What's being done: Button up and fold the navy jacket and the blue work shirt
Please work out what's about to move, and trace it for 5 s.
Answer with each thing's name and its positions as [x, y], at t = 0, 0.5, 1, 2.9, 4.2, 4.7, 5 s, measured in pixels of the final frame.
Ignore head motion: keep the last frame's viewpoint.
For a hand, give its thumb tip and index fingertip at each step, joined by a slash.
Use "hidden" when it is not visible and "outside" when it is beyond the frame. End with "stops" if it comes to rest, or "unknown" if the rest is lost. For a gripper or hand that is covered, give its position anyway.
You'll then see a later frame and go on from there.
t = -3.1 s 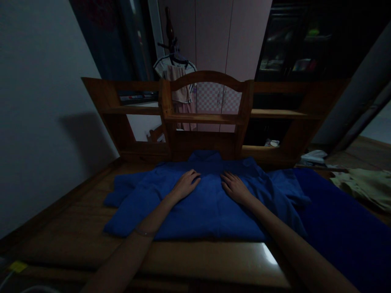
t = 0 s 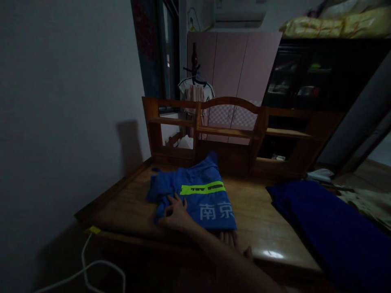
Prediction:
blue work shirt with neon stripe: [195, 195] [193, 196] [191, 193] [252, 180] [227, 215] [234, 216] [285, 205]
right hand: [159, 220]/[167, 217] [170, 192]/[168, 190] [181, 215]/[180, 206] [325, 222]/[303, 202] [243, 202]/[243, 190] [274, 219]/[267, 212] unknown

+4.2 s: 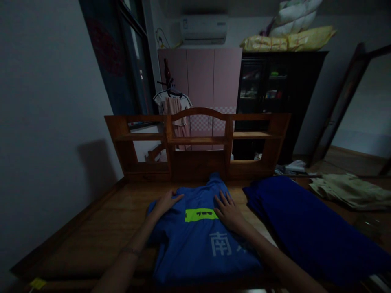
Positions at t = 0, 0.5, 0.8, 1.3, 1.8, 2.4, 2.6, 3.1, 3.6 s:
blue work shirt with neon stripe: [200, 228] [204, 229] [242, 209] [311, 202] [305, 219] [292, 211] stops
left hand: [182, 196]/[177, 197] [187, 198]/[187, 197] [206, 182]/[210, 180] [267, 180]/[263, 176] [265, 197]/[259, 200] [253, 195]/[249, 194] [249, 191]/[247, 196] [238, 188]/[233, 186] [264, 205]/[261, 194]
right hand: [217, 210]/[217, 197] [242, 223]/[237, 216] unknown

